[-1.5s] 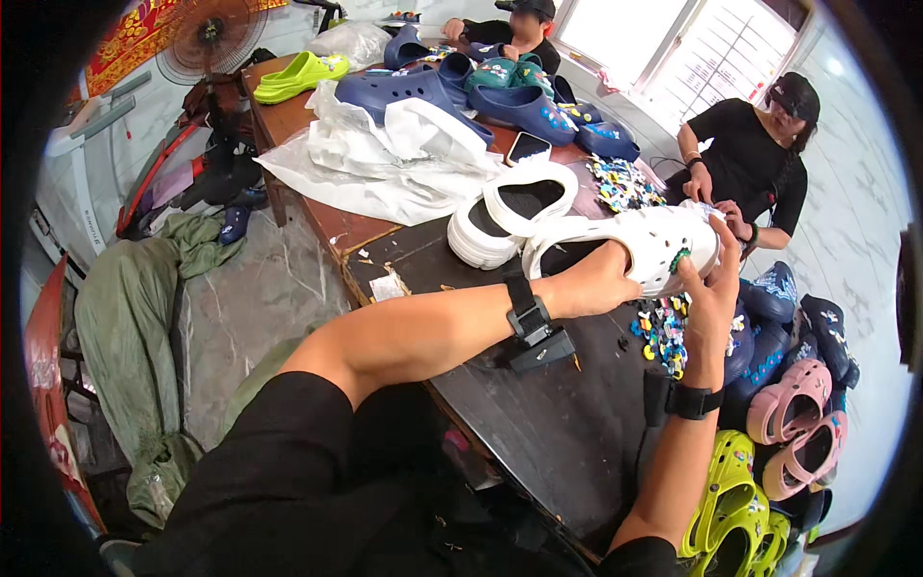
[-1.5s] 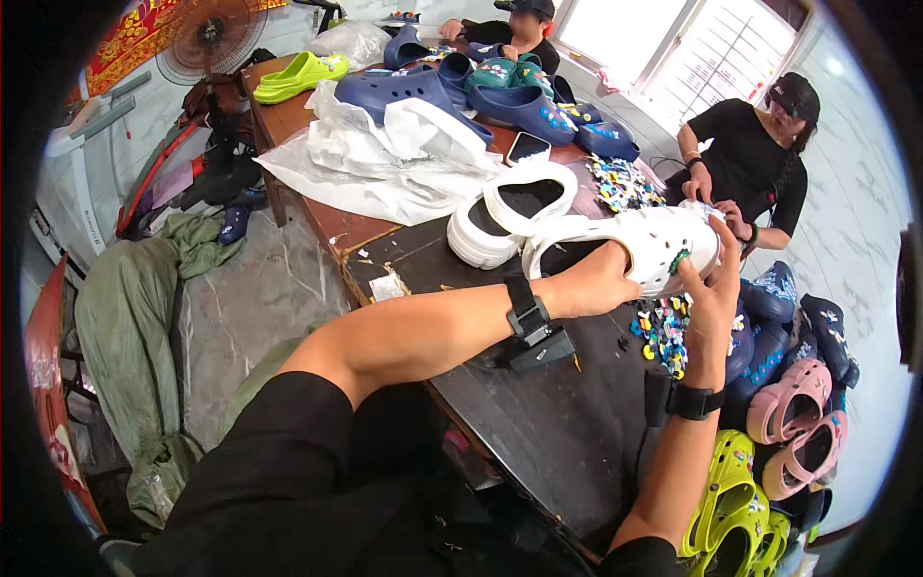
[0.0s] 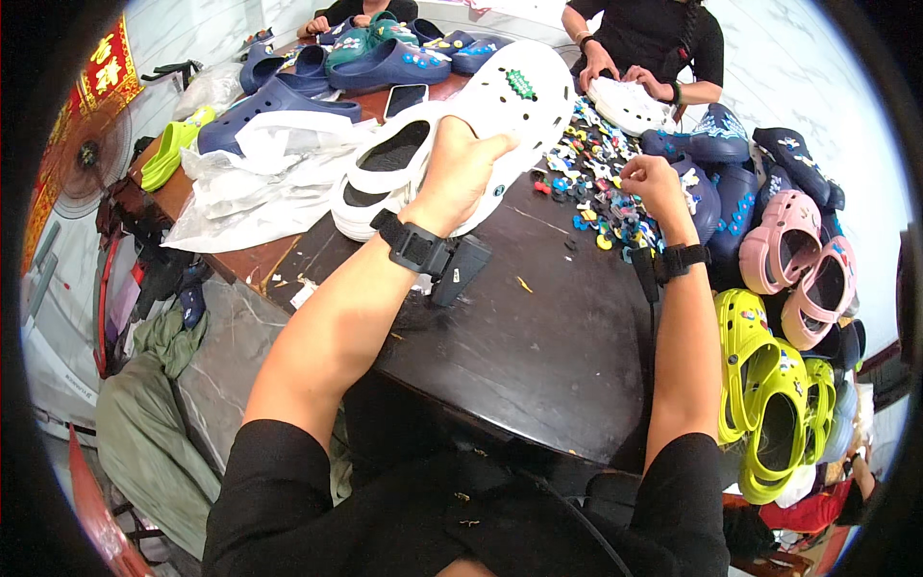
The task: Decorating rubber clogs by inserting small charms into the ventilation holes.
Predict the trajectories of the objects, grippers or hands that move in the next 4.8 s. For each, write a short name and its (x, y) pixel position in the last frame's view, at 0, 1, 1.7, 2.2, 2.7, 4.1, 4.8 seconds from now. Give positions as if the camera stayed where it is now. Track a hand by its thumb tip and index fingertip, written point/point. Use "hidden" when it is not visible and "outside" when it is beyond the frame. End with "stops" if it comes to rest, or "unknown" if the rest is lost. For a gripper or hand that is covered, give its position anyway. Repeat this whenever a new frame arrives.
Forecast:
small teal-green charm: hidden hidden hidden hidden (603, 158) (591, 117) (605, 118)
right hand: (626, 185)/(628, 176) (622, 190)/(623, 181) (596, 209)/(587, 193) (598, 212)/(599, 197) (603, 162)/(604, 154) (592, 126)/(595, 107) (600, 120)/(612, 107)

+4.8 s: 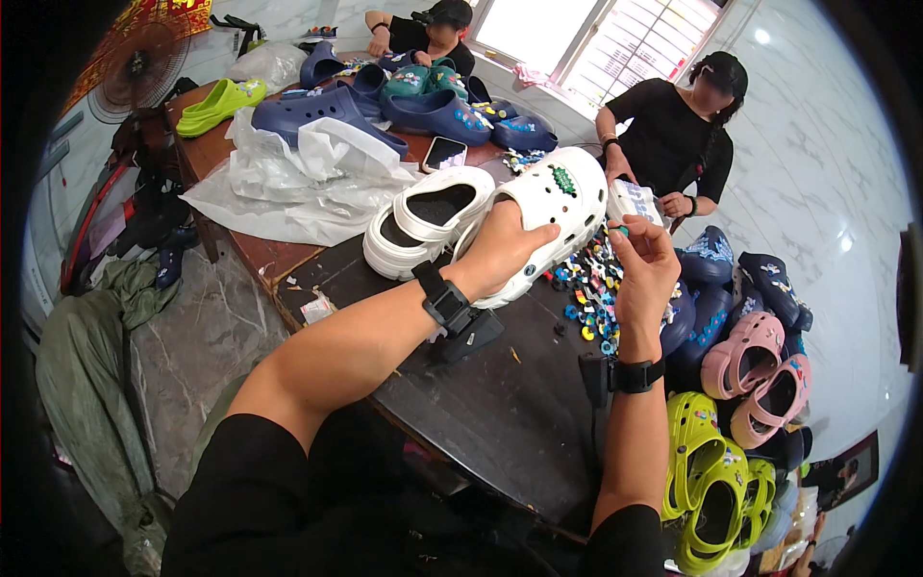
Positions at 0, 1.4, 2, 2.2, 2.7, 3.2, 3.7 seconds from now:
white clog with green logo charm: (538, 212) (556, 223) stops
small teal-green charm: (622, 229) (585, 245) (583, 250) (584, 251) (587, 247) stops
left hand: (556, 230)/(560, 209) (571, 262)/(579, 232) (571, 268)/(583, 241) (571, 267)/(584, 241) (573, 265)/(583, 243) (592, 259)/(590, 223) (581, 250)/(585, 222)
right hand: (617, 231)/(630, 222) (587, 250)/(633, 197) (582, 256)/(632, 199) (585, 253)/(637, 197) (589, 249)/(644, 199) (588, 250)/(640, 184) (590, 249)/(641, 188)

